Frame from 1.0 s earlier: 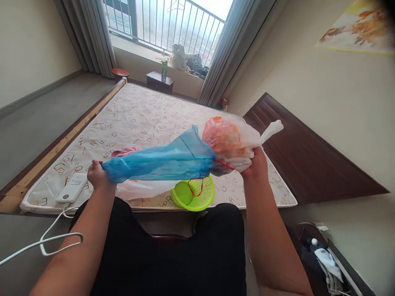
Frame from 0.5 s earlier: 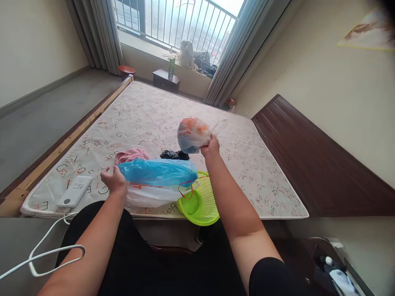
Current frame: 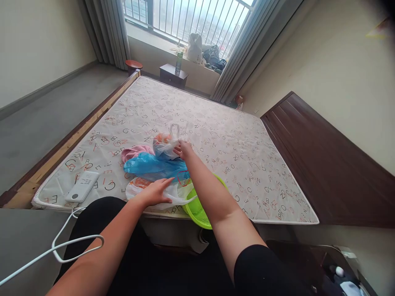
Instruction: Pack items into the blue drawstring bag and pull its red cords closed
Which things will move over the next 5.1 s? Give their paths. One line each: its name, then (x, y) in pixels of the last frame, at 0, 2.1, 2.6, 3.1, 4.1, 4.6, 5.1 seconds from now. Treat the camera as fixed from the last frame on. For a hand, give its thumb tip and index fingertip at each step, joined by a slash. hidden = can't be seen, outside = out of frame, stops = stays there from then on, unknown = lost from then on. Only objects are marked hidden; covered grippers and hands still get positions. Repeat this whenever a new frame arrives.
white plastic bag with orange print: (154, 194) (250, 231) (209, 215) (217, 211) (205, 208) (206, 205) (198, 214)
left hand: (169, 200)/(174, 181) (234, 225)/(230, 221) unknown
right hand: (178, 142)/(181, 140) (279, 208)/(273, 212) (232, 201)/(224, 201) (241, 201)/(240, 204) (209, 229)/(212, 213) unknown

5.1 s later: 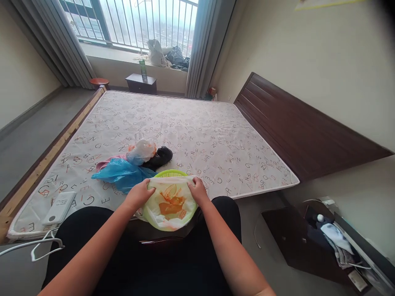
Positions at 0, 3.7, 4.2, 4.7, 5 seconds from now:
white plastic bag with orange print: (171, 201) (174, 202) (176, 194) (179, 187) (183, 186)
crumpled black plastic bag: (161, 157) (177, 187) (169, 192) (175, 193) (175, 191)
lime green plastic basket: (171, 199) (147, 192) (155, 194) (163, 196) (167, 194)
left hand: (153, 187)/(151, 181) (160, 183)/(165, 183) unknown
right hand: (188, 182)/(189, 181) (186, 187)/(183, 189) (170, 189)/(169, 189) (196, 180)/(197, 175) (196, 191)/(198, 182)

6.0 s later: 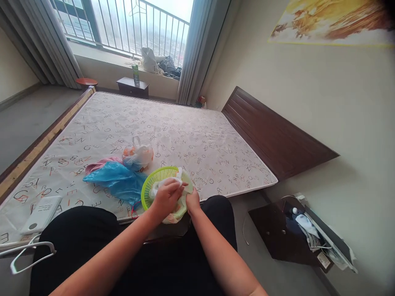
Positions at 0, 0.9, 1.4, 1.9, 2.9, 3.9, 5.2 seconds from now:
white plastic bag with orange print: (177, 197) (166, 183) (169, 181) (175, 190) (176, 188) (166, 179) (172, 179)
crumpled black plastic bag: (170, 189) (165, 182) hidden hidden hidden hidden hidden
lime green plastic basket: (163, 191) (153, 184) stops
left hand: (183, 186)/(187, 190) (137, 153)/(130, 143) (135, 151)/(138, 146) (167, 167)/(166, 181) (178, 188)/(180, 189) (183, 186)/(180, 175) (174, 173)/(172, 175)
right hand: (185, 188)/(185, 185) (197, 182)/(202, 184) (214, 166)/(217, 169) (173, 178)/(171, 165) (184, 167)/(186, 166) (171, 172)/(175, 174) (171, 186)/(169, 186)

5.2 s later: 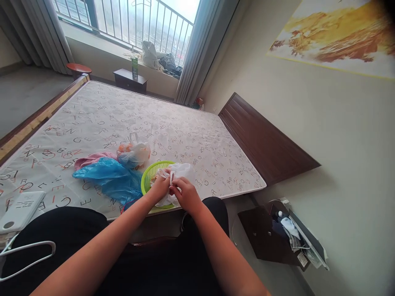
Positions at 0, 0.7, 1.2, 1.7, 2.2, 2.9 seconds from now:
white plastic bag with orange print: (173, 179) (171, 184) (171, 190) (173, 184) (171, 180) (167, 182)
left hand: (175, 174)/(172, 176) (176, 189)/(179, 188) (173, 185)/(182, 185) (176, 186)/(181, 188) (154, 179)/(151, 188) (159, 179)/(160, 177)
right hand: (172, 186)/(169, 186) (177, 187)/(176, 173) (177, 182)/(174, 176) (193, 169)/(196, 173) (206, 170)/(209, 175) (178, 185)/(176, 182)

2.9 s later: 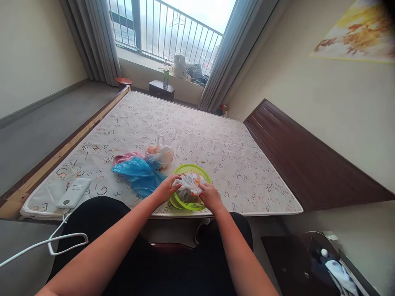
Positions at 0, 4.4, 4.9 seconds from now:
white plastic bag with orange print: (188, 187) (181, 163) (181, 163)
lime green plastic basket: (190, 189) (205, 186) (201, 186)
pink towel: (128, 157) (191, 193) (191, 193)
left hand: (182, 183)/(182, 181) (184, 192)/(184, 182) (182, 193)/(183, 186)
right hand: (199, 192)/(197, 188) (185, 191)/(187, 190) (189, 201)/(185, 194)

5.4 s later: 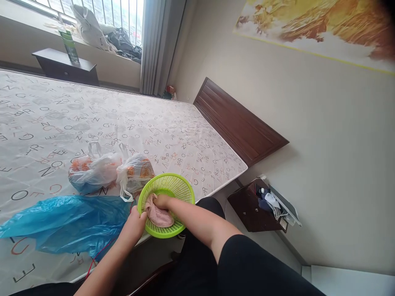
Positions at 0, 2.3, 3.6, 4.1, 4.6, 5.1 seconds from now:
blue drawstring bag with red cords: (68, 224) (77, 224) (162, 212) (199, 179) (165, 190) (161, 189)
lime green plastic basket: (167, 206) (173, 196) stops
left hand: (146, 210)/(144, 209) (131, 213)/(124, 209) (177, 221)/(173, 225) (191, 183)/(186, 181) (148, 178)/(142, 167) (185, 205)/(182, 197)

